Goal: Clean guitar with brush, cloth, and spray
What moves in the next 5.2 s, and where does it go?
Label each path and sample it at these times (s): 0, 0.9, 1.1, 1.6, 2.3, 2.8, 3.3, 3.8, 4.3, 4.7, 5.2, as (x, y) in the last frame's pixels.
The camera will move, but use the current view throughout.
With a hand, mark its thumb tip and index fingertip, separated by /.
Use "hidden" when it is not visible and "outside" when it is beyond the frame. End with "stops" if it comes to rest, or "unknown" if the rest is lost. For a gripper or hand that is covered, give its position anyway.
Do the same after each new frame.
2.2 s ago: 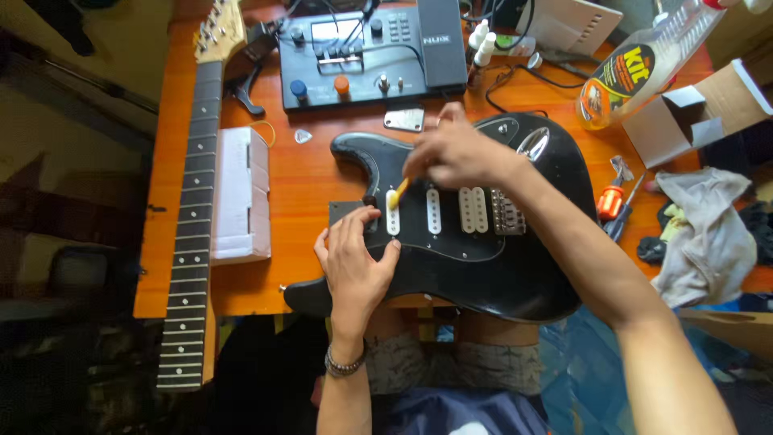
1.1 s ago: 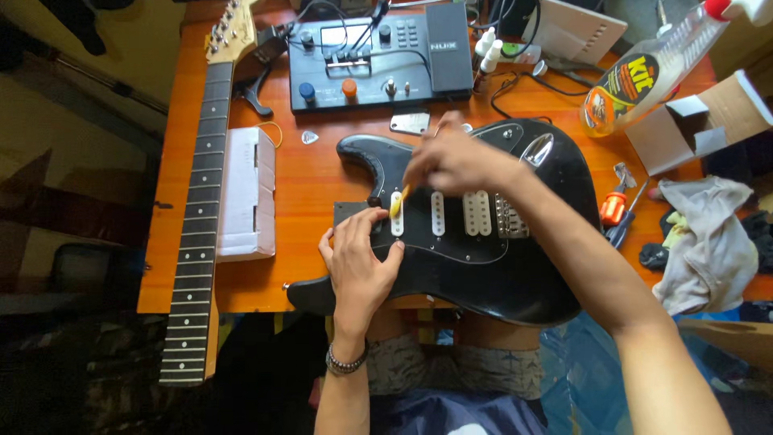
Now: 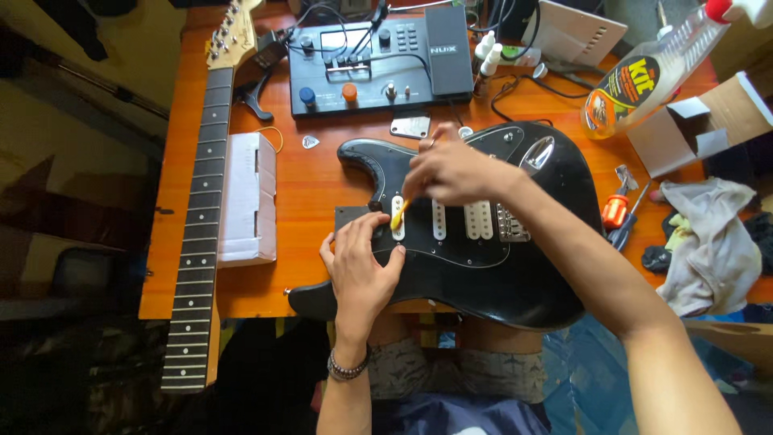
yellow toothbrush: (406, 205) (405, 218) (407, 207) (408, 202) (406, 194) (409, 193) (411, 193) (407, 195) (407, 208) (411, 187) (428, 160)
right hand: (423, 190)/(406, 202) (416, 203)/(406, 217) (427, 196)/(411, 206) (420, 187)/(409, 200) (427, 185)/(411, 190) (431, 183)/(416, 189) (432, 182)/(414, 189) (429, 187)/(409, 192) (430, 199)/(407, 202) (428, 176)/(417, 180) (449, 156)/(441, 160)

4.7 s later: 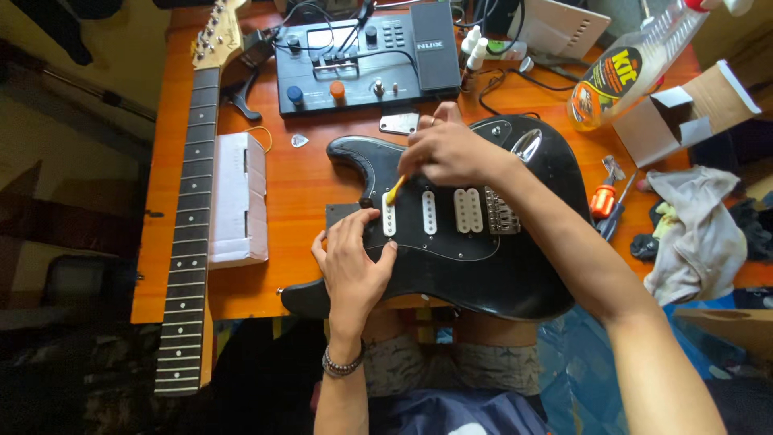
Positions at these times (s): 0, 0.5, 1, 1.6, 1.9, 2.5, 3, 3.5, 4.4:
yellow toothbrush: (401, 181) (417, 154) (698, 206) (643, 211) (635, 211) (625, 221) stops
light grey cloth: (698, 236) (698, 236) (698, 236) (698, 236) (698, 236) (744, 228) (577, 239) (509, 228) (510, 230)
left hand: (393, 246)/(379, 216) (395, 244)/(381, 214) (396, 240)/(373, 203) (394, 236)/(372, 203) (393, 237)/(370, 205) (399, 239)/(381, 209) (459, 274)/(460, 249) (461, 283)/(457, 251) (461, 282)/(458, 256)
right hand: (417, 169)/(407, 174) (437, 148)/(430, 153) (711, 231)/(702, 205) (641, 223)/(648, 217) (639, 221)/(636, 229) outside (566, 247)/(570, 240) (456, 244)/(452, 208) (463, 257)/(453, 223)

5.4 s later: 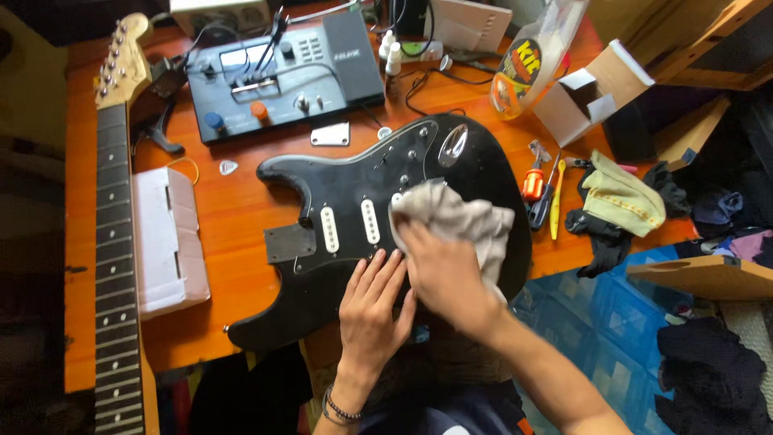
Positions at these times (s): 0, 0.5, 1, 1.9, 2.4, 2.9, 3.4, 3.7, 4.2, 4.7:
light grey cloth: (459, 225) (455, 221) (455, 234) (463, 225) (461, 227) (434, 226) (428, 234) (429, 233) (417, 220) (422, 246)
left hand: (411, 287)/(406, 261) (407, 289)/(405, 267) (404, 287)/(405, 270) (406, 287)/(405, 272) (405, 286)/(405, 270) (395, 301)/(394, 272) (355, 293)/(343, 270) stops
right hand: (405, 252)/(395, 221) (402, 244)/(392, 207) (404, 264)/(393, 231) (414, 240)/(408, 196) (411, 260)/(398, 217) (384, 255)/(369, 225) (378, 275)/(364, 234) (378, 267)/(365, 227) (359, 246)/(352, 205) (368, 282)/(361, 236)

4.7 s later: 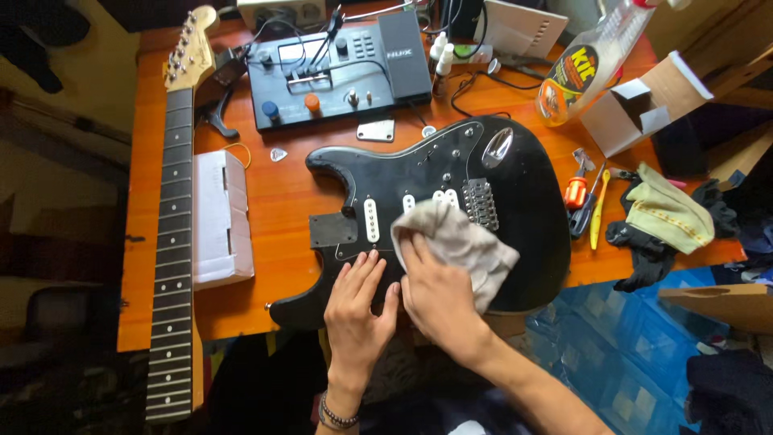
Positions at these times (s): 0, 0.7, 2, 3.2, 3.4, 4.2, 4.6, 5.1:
light grey cloth: (461, 244) (461, 241) (463, 245) (441, 279) (444, 281) (441, 283) (441, 293) (438, 281)
left hand: (392, 283)/(384, 260) (392, 284)/(384, 262) (393, 284)/(384, 261) (359, 247)/(354, 227) stops
right hand: (406, 275)/(403, 230) (407, 268)/(404, 224) (405, 246)/(400, 216) (384, 249)/(371, 220) (383, 254)/(371, 226) (370, 252)/(367, 222) (373, 265)/(369, 233) (373, 255)/(368, 222)

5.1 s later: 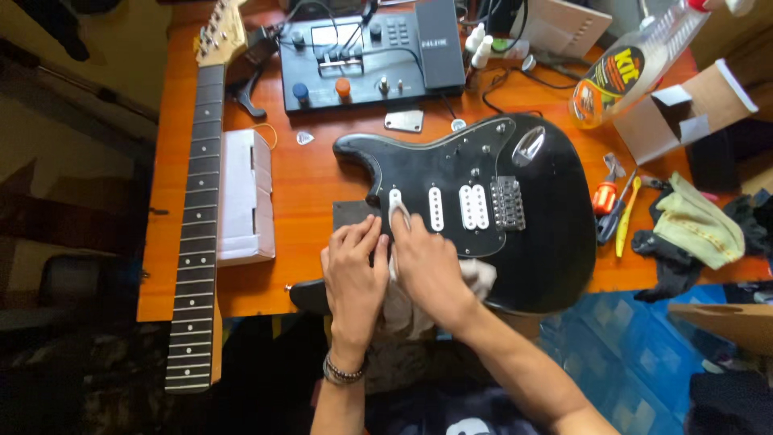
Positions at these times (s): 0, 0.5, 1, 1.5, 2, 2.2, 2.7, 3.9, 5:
light grey cloth: (463, 277) (461, 264) (461, 273) (472, 292) (475, 289) (470, 268) (473, 266) (467, 288) (459, 259)
right hand: (398, 245)/(396, 212) (393, 229)/(390, 197) (391, 238)/(384, 207) (404, 262)/(398, 227) (407, 254)/(404, 222) (402, 234)/(401, 200) (408, 230)/(404, 199) (400, 263)/(391, 230) (388, 238)/(388, 204)

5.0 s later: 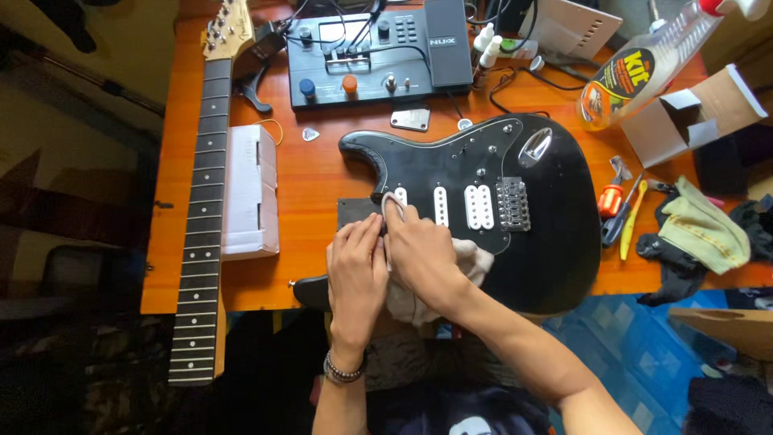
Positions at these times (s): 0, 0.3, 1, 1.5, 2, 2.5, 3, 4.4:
light grey cloth: (461, 260) (469, 263) (472, 258) (476, 275) (468, 257) (470, 286) (474, 279) (468, 275)
right hand: (390, 238)/(391, 203) (393, 237)/(390, 205) (405, 226)/(399, 194) (409, 245)/(405, 211) (400, 219)/(397, 190) (402, 261)/(399, 223) (405, 244)/(407, 208) (396, 245)/(397, 209)

